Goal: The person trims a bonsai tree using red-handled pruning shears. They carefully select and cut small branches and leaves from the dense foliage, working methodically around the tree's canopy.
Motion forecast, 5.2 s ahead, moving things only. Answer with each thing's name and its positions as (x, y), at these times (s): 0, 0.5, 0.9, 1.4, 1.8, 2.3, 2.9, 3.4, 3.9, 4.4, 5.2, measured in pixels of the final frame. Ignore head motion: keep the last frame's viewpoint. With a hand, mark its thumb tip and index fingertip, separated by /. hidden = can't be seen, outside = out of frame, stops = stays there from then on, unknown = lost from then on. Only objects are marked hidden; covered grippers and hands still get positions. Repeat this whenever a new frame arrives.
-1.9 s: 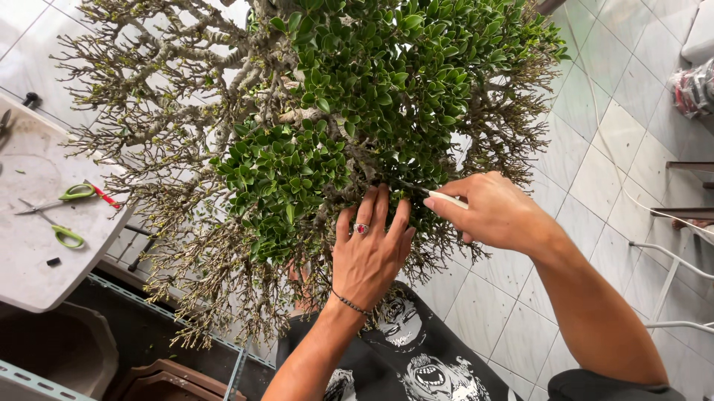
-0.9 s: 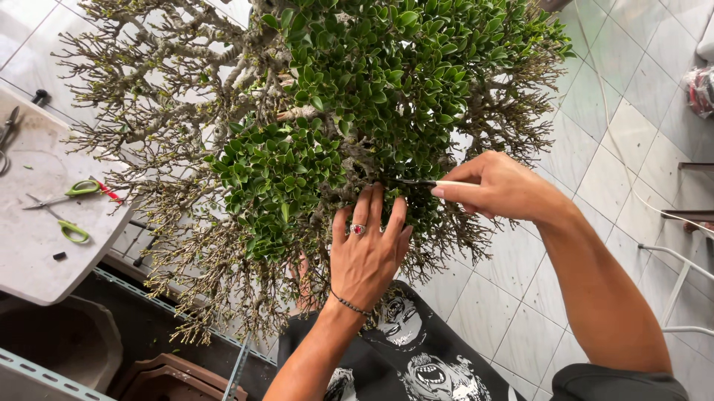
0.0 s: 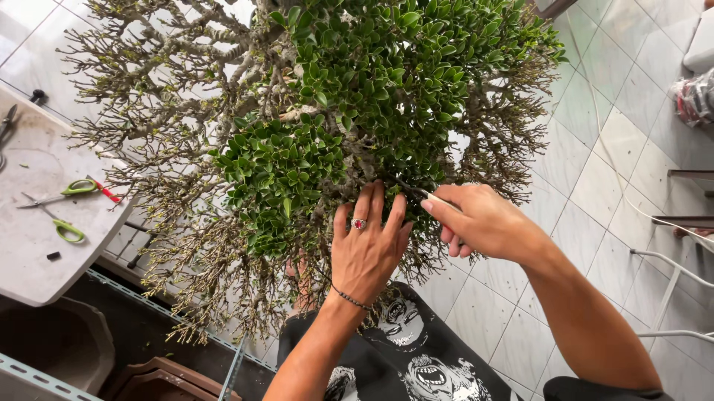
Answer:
red and white handled pruning shears: (433, 199) (427, 198) (432, 198) (427, 198) (425, 193) (446, 196) (367, 304) (386, 319) (465, 269) (433, 199) (427, 189)
left hand: (410, 224)/(401, 198) (399, 230)/(401, 202) (391, 235)/(403, 204) (389, 236)/(403, 203) (388, 238)/(403, 203) (397, 233)/(398, 201) (370, 273)/(339, 260) (362, 289)/(353, 247) (265, 264)/(254, 249) (413, 213)/(388, 174) (409, 213)/(384, 173)
right hand: (426, 205)/(430, 226) (424, 203)/(427, 224) (429, 191)/(436, 222) (428, 189)/(425, 216) (428, 185)/(427, 213) (457, 217)/(452, 216) (380, 338)/(356, 299) (403, 347)/(374, 317) (453, 288)/(450, 279) (432, 207)/(438, 177) (429, 196)/(431, 178)

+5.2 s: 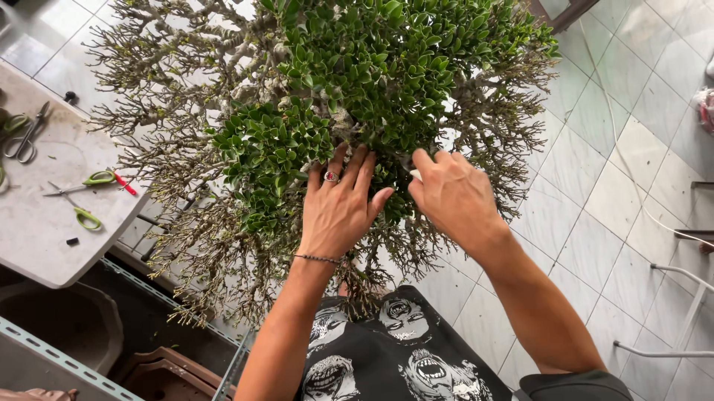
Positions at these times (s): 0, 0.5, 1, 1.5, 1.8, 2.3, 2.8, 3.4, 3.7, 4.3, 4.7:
red and white handled pruning shears: (413, 172) (413, 162) (414, 158) (411, 150) (409, 149) (402, 144) (403, 145) (413, 162) (421, 166) (415, 163) (405, 159)
right hand: (414, 177)/(417, 161) (419, 168)/(420, 146) (416, 164)/(424, 155) (414, 154)/(421, 145) (418, 154)/(417, 129) (412, 133)/(416, 124) (408, 149)/(422, 142) (409, 166)/(418, 173) (417, 172)/(430, 181) (411, 171)/(422, 179) (401, 164)/(413, 171)

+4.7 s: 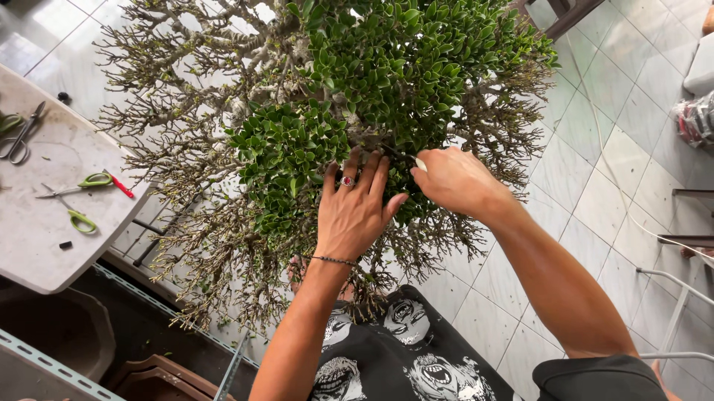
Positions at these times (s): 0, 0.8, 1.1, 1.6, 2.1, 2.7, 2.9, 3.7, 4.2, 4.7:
red and white handled pruning shears: (417, 163) (471, 203) (474, 268) (471, 230) (467, 255) (469, 237) (464, 230) (452, 222) (453, 212) (455, 229)
left hand: (407, 196)/(385, 160) (395, 245)/(399, 229) (285, 288)/(290, 282) (374, 293)/(367, 281) (413, 253)/(409, 235) (417, 210)/(399, 205) (404, 213)/(392, 207) stops
right hand: (414, 167)/(424, 175) (472, 213)/(466, 192) (464, 269)/(470, 244) (472, 236)/(449, 217) (476, 249)/(443, 268) (474, 227)/(468, 270) (466, 223)/(469, 261) (449, 224)/(460, 242) (451, 217)/(448, 210) (453, 223)/(460, 256)

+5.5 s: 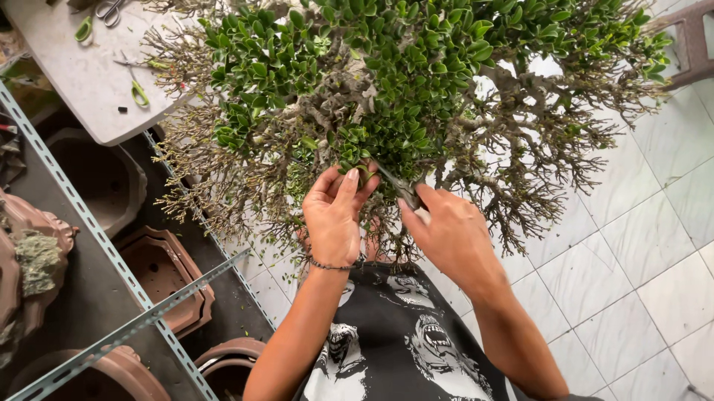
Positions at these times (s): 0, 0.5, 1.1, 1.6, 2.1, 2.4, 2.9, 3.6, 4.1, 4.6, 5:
red and white handled pruning shears: (411, 198) (407, 194) (400, 189) (405, 198) (401, 194) (411, 216) (386, 210) (376, 204) (377, 205) (373, 200) (363, 197)
left hand: (353, 175)/(349, 170) (352, 174)/(348, 169) (353, 173)/(350, 169) (353, 173)/(351, 169) (361, 176)/(357, 166) (359, 164)/(344, 145) (340, 161)/(341, 153) (338, 164)/(345, 155) (337, 166)/(348, 163) (331, 169)/(340, 165) (326, 170)/(336, 164)
right hand: (399, 202)/(415, 194) (394, 203)/(417, 185) (396, 199)/(412, 176) (398, 204)/(400, 228) (396, 195)/(398, 224) (397, 211)/(403, 246) (379, 205)/(373, 240) (373, 198)/(363, 231) (367, 204)/(364, 237) (366, 198)/(364, 232) (353, 193)/(352, 224)

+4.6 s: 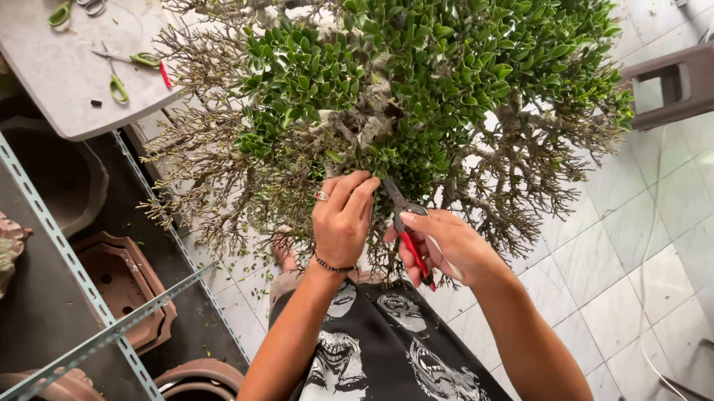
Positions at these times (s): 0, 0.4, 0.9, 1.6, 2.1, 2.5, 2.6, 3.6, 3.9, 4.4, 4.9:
red and white handled pruning shears: (408, 216) (397, 213) (402, 221) (413, 222) (412, 219) (415, 221) (417, 222) (421, 224) (425, 221) (429, 222) (428, 217)
left hand: (369, 184)/(379, 181) (366, 185)/(376, 180) (363, 194)/(367, 191) (373, 185)/(376, 176) (374, 183)/(379, 175) (376, 185)/(382, 177) (376, 185)/(382, 177) (391, 189)/(394, 178) (391, 185)/(396, 178) stops
right hand: (403, 214)/(396, 246) (390, 209)/(384, 238) (398, 228)/(408, 255) (407, 224)/(396, 246) (403, 222)/(401, 248) (411, 227)/(413, 234) (413, 225)/(409, 236) (417, 235)/(416, 255) (417, 225)/(408, 242) (421, 225)/(423, 249) (419, 215)/(425, 240)

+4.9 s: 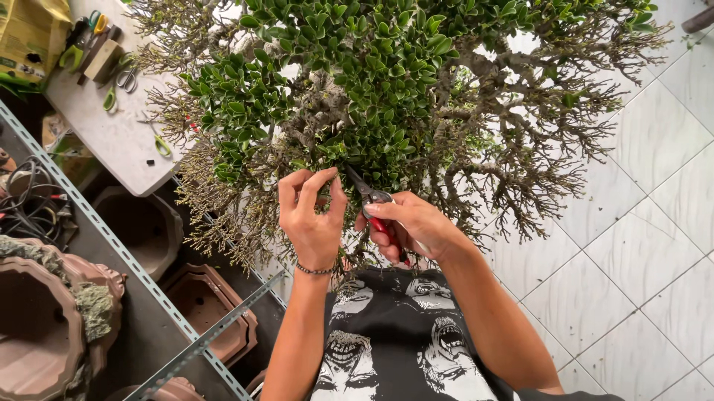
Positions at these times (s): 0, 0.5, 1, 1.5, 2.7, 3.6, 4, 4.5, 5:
red and white handled pruning shears: (376, 205) (376, 206) (388, 211) (388, 202) (382, 211) (371, 201) (391, 224) (400, 241) (373, 230)
left hand: (333, 177)/(332, 171) (333, 177)/(331, 170) (329, 178)/(328, 169) (328, 178)/(327, 169) (327, 179)/(326, 170) (330, 177)/(328, 167) (320, 174)/(330, 169) (313, 162)/(319, 171) (325, 199)/(315, 184)
right hand: (366, 206)/(379, 230) (370, 207)/(361, 228) (383, 216)/(392, 228) (378, 202)/(388, 225) (372, 212)/(370, 240) (362, 198)/(368, 227) (381, 223)/(379, 261) (395, 250)/(388, 278) (368, 239)/(384, 219)

